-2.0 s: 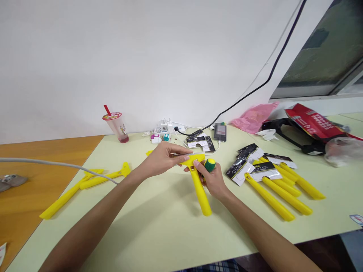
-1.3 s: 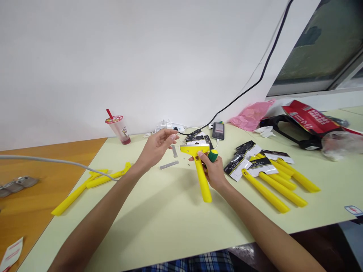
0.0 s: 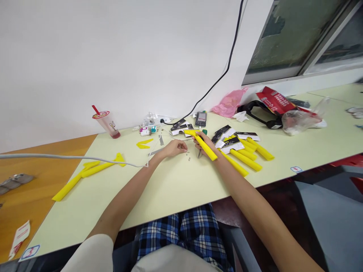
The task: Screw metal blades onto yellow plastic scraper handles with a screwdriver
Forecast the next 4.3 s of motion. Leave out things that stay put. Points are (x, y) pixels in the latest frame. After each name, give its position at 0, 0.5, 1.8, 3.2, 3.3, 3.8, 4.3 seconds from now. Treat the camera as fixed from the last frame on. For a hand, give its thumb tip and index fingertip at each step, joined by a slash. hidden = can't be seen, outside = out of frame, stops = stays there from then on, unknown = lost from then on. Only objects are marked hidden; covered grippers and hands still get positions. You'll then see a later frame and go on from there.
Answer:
yellow plastic scraper: (203, 144) hidden (194, 156) (193, 158) (194, 157) (203, 143) (201, 146)
green and yellow screwdriver: (203, 138) hidden (191, 145) (189, 147) (190, 146) (205, 135) (200, 136)
left hand: (188, 151)/(187, 150) (188, 152)/(187, 151) (182, 144)/(183, 144) (180, 148)/(183, 144) (181, 144)/(184, 140) (181, 152)/(182, 151) (182, 151)/(184, 150)

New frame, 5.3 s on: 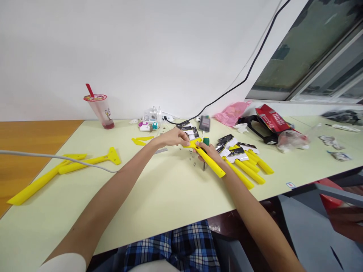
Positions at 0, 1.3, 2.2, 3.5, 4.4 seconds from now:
yellow plastic scraper: (205, 156) (205, 149) (200, 146) (179, 135) (141, 148)
green and yellow screwdriver: (206, 144) (217, 141) (214, 143) (220, 129) (204, 134)
left hand: (191, 146)/(189, 146) (210, 154)/(206, 133) (206, 151)/(208, 133) (188, 134)/(182, 111) (139, 155)/(147, 116)
right hand: (194, 143)/(197, 148) (207, 134)/(208, 142) (204, 138)/(206, 142) (212, 128)/(208, 123) (205, 135)/(200, 127)

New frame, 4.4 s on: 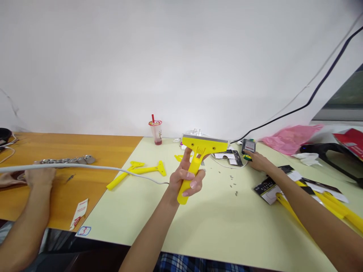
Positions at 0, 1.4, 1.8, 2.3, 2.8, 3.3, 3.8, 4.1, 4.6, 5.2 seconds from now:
yellow plastic scraper: (193, 168) (195, 185) (195, 186) (195, 186) (196, 186) (196, 186) (196, 187) (195, 187) (196, 190) (197, 192)
green and yellow screwdriver: (248, 159) (248, 167) (248, 168) (250, 167) (255, 166) (254, 166) (248, 169) (257, 166) (233, 159) (225, 161)
small metal screw: hidden hidden hidden hidden (237, 190) (237, 190) (237, 190) (236, 180) (212, 172) (207, 174)
left hand: (194, 174)/(197, 142) (200, 186)/(199, 171) (200, 186)/(200, 172) (201, 187)/(201, 172) (201, 188)/(202, 172) (201, 189)/(201, 173) (201, 188)/(201, 173) (199, 187)/(199, 172) (200, 190)/(202, 176) (202, 193)/(206, 178)
right hand: (249, 160)/(243, 150) (238, 157)/(238, 160) (237, 157)/(238, 161) (239, 157)/(240, 161) (248, 153)/(247, 161) (244, 155)/(245, 162) (237, 158)/(238, 164) (251, 151)/(250, 159) (227, 148)/(231, 153) (220, 151)/(225, 157)

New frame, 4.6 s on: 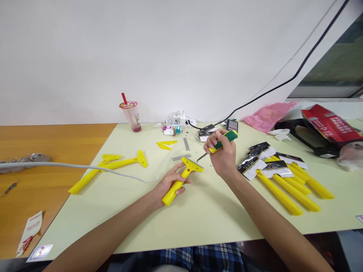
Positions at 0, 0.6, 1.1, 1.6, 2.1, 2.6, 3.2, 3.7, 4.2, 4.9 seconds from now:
green and yellow screwdriver: (220, 144) (212, 146) (212, 148) (211, 149) (211, 149) (214, 147) (214, 148) (211, 152) (210, 152) (202, 149)
small metal screw: (197, 160) (191, 163) (192, 165) (192, 166) (192, 165) (194, 162) (192, 165) stops
right hand: (214, 132)/(218, 137) (206, 135)/(211, 141) (208, 136)/(213, 142) (207, 137)/(213, 144) (207, 138)/(212, 145) (212, 134)/(216, 142) (209, 137)/(214, 146) (204, 145)/(206, 148) (202, 146)/(204, 148) (193, 154)/(204, 134)

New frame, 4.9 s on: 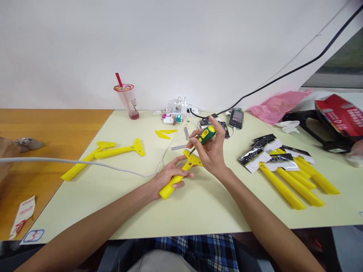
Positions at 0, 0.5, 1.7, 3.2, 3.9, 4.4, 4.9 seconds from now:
left hand: (189, 173)/(189, 158) (189, 172)/(187, 157) (187, 171)/(185, 157) (186, 170)/(184, 155) stops

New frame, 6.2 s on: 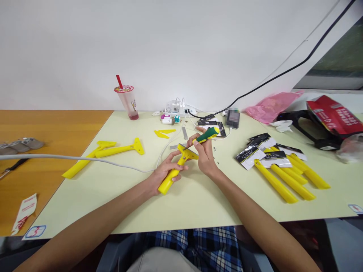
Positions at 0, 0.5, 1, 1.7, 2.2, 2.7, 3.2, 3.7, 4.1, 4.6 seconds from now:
yellow plastic scraper: (176, 168) (176, 169) (175, 168) (176, 169) (172, 160) (168, 157) (170, 159) (176, 167) (177, 169) (180, 172)
green and yellow screwdriver: (204, 137) (201, 134) (199, 133) (199, 134) (227, 130) (234, 141) (236, 140) (236, 139) (231, 141) (228, 142)
small metal screw: hidden hidden hidden hidden hidden hidden (215, 158) (211, 154) (208, 158) (202, 158)
left hand: (184, 168)/(184, 151) (182, 167)/(180, 152) (181, 166)/(179, 152) (182, 167)/(180, 153) (178, 159)/(176, 142) (170, 161)/(173, 137) (175, 160)/(177, 140) (183, 168)/(183, 150) (182, 169)/(184, 150) (186, 173)/(189, 156)
right hand: (194, 140)/(196, 125) (187, 142)/(208, 119) (197, 139)/(207, 119) (190, 140)/(202, 121) (218, 134)/(244, 116) (230, 137)/(239, 125) (235, 136)/(245, 125) (240, 134)/(245, 127) (234, 137)/(241, 129) (230, 139)/(239, 131)

